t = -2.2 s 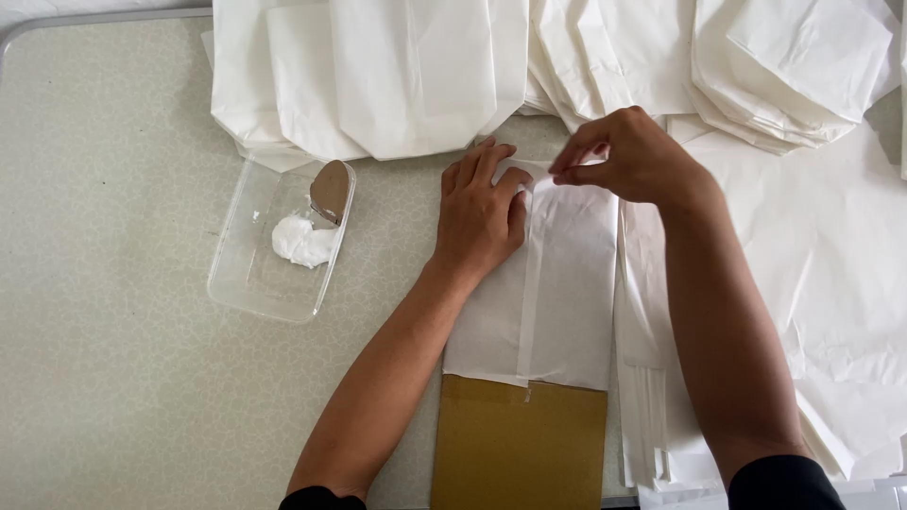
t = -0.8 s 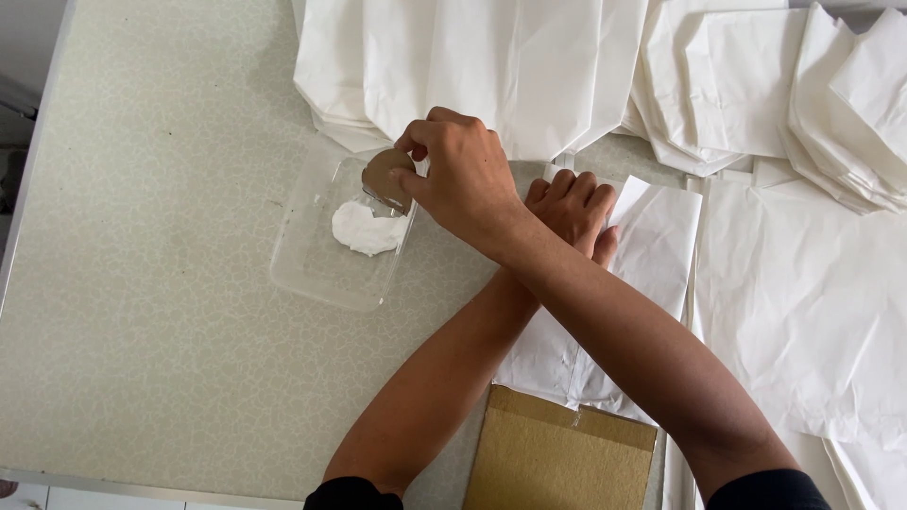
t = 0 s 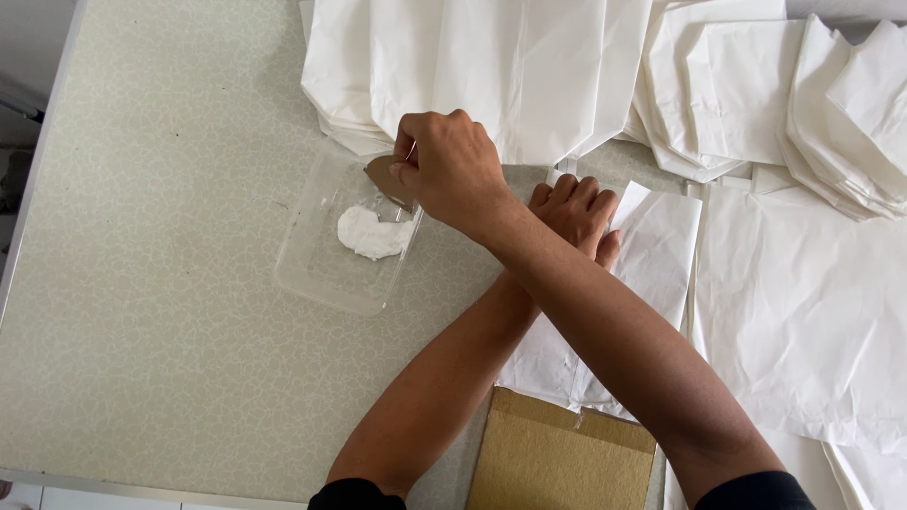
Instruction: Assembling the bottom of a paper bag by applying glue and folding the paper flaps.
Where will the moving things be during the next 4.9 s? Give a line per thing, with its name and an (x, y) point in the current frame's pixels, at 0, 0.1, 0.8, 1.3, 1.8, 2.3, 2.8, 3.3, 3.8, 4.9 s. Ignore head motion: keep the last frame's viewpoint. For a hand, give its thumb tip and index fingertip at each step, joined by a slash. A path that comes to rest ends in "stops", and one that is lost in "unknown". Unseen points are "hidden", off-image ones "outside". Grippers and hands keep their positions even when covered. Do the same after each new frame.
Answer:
small brown cardboard glue spreader: (388, 180) (385, 183) (367, 195) (373, 214) (477, 157) (711, 140) (669, 173) (638, 187) (644, 171) (650, 167)
white paper bag: (624, 290) (623, 291) (625, 294) (629, 296) (594, 321) (601, 305) stops
left hand: (614, 233)/(601, 218) (614, 235)/(602, 218) (611, 234)/(600, 221) (612, 233)/(599, 220) (614, 225)/(600, 228) (614, 225)/(611, 243) (626, 244)/(618, 242) (624, 251)/(619, 247) (627, 251)/(621, 247) (634, 250)/(620, 241)
right hand: (412, 168)/(408, 164) (408, 172)/(406, 168) (392, 185)/(382, 182) (390, 193)/(378, 209) (515, 164)/(515, 143) (731, 160)/(760, 148) (688, 178)/(705, 153) (662, 191)/(666, 165) (665, 179)/(673, 151) (674, 175)/(675, 161)

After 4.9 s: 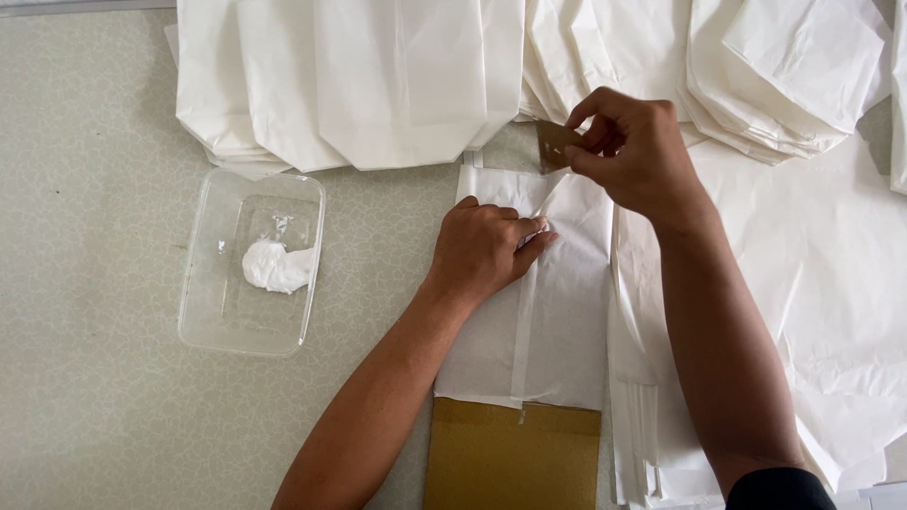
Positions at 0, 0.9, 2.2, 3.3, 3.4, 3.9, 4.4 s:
small brown cardboard glue spreader: (558, 144) (568, 171) hidden (292, 208) stops
white paper bag: (527, 297) (528, 297) (545, 285) (520, 283) stops
left hand: (552, 233)/(540, 225) (554, 234)/(540, 228) (560, 239)/(522, 245) (519, 211)/(518, 194) (517, 212)/(516, 192) (512, 217)/(505, 202) (514, 217)/(502, 204)
right hand: (575, 151)/(571, 137) (581, 176)/(581, 159) (303, 221)/(217, 196) (549, 211)/(522, 168) (553, 207)/(527, 174) (530, 183)/(530, 131) (522, 162)/(538, 130)

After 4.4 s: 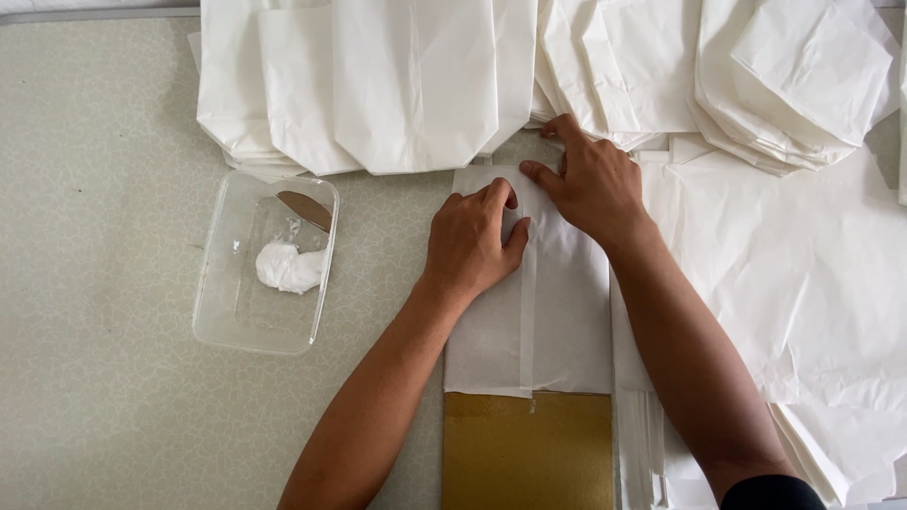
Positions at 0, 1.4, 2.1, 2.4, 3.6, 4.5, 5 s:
left hand: (522, 222)/(512, 209) (520, 220)/(510, 219) (521, 220)/(510, 218) (520, 216)/(506, 200) (543, 247)/(514, 162) (543, 245)/(517, 172) (529, 222)/(518, 194)
right hand: (531, 169)/(548, 137) (531, 171)/(544, 140) (537, 159)/(566, 167) (553, 171)/(568, 173) (540, 192)/(540, 166) (550, 190)/(546, 176) (534, 195)/(541, 184)

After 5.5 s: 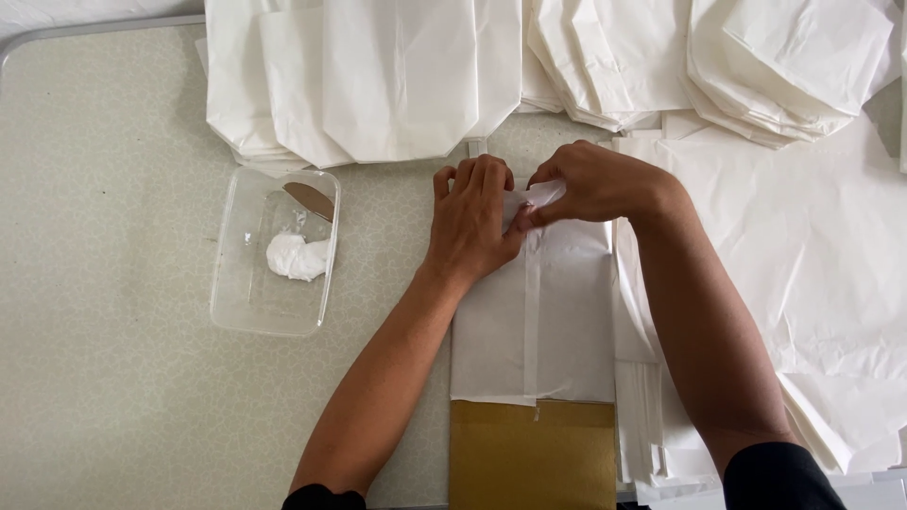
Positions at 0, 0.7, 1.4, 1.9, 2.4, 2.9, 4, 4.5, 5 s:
white paper bag: (533, 295) (544, 275) (532, 265) (535, 241) (522, 252) stops
gold cardboard template board: (533, 458) (534, 440) (521, 430) (485, 406) (474, 400) stops
left hand: (524, 208)/(510, 190) (525, 192)/(483, 140) (522, 212)/(505, 134) (512, 254)/(501, 244) (490, 249)/(494, 230) (489, 208)/(491, 186) (509, 215)/(498, 187) (505, 251)/(509, 218) (521, 257)/(522, 228)
right hand: (525, 220)/(533, 205) (559, 213)/(554, 191) (557, 210)/(532, 175) (573, 173)/(561, 145) (543, 233)/(538, 209) (520, 264)/(529, 226) (562, 243)/(560, 213) (558, 252)/(556, 227) (545, 256)/(533, 248)

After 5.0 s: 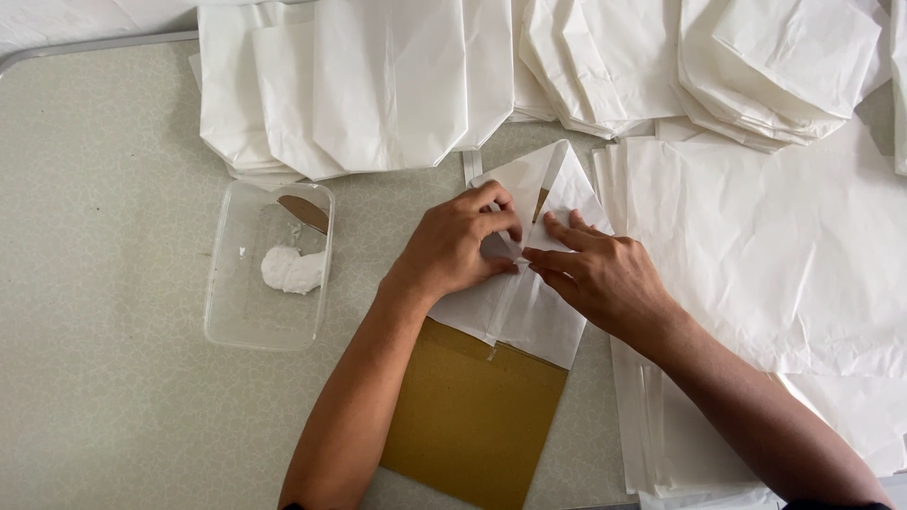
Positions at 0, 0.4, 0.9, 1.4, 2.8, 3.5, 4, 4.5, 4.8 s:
gold cardboard template board: (475, 412) (475, 412) (475, 412) (475, 412) (532, 453) (523, 456) stops
left hand: (516, 270)/(517, 241) (514, 252)/(523, 232) (513, 250)/(514, 243) (529, 250)/(512, 252) (505, 278)/(507, 192) (522, 301)/(507, 200) (517, 305)/(516, 200) (525, 300)/(519, 201) (528, 306)/(512, 198)
right hand: (541, 268)/(528, 261) (544, 261)/(528, 254) (530, 286)/(518, 258) (535, 297)/(532, 278) (531, 288)/(513, 204) (525, 220)/(515, 176) (519, 216)/(507, 169) (526, 230)/(511, 167) (516, 263)/(509, 169)

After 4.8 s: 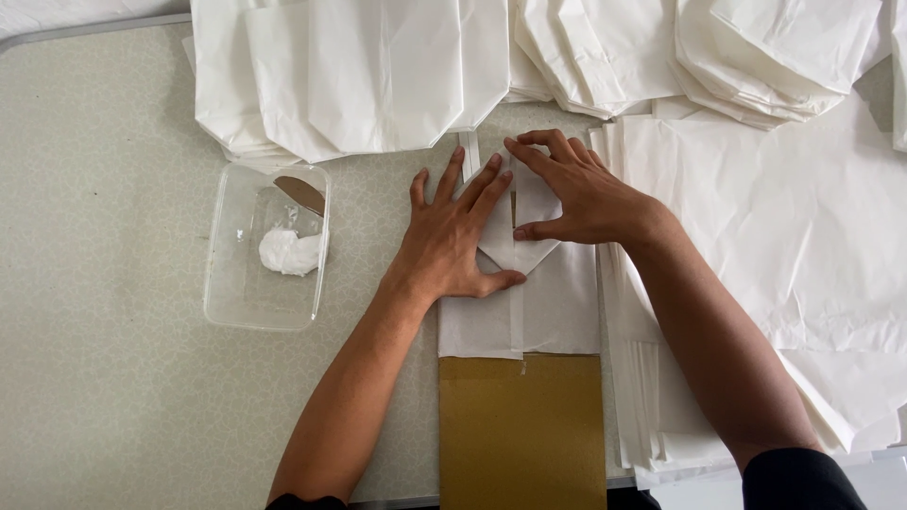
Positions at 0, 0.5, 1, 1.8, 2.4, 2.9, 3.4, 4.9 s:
small brown cardboard glue spreader: (300, 194) (300, 194) (300, 194) (300, 194) (300, 194) (300, 194) (259, 213) (338, 150)
white paper bag: (517, 252) (517, 254) (517, 256) (516, 262) (512, 264) (512, 281) (531, 265) (499, 277)
left hand: (525, 284)/(508, 175) (530, 293)/(507, 176) (492, 206)/(495, 206) (478, 219)/(505, 192) (505, 233)/(511, 190) (507, 235)/(520, 195) (524, 241)/(536, 200) (502, 234)/(496, 174)
right hand: (512, 240)/(505, 146) (504, 243)/(506, 146) (511, 215)/(521, 133) (507, 223)/(511, 157) (525, 214)/(509, 153) (340, 206)/(328, 167) (283, 198)/(273, 200) (372, 154)/(357, 135)

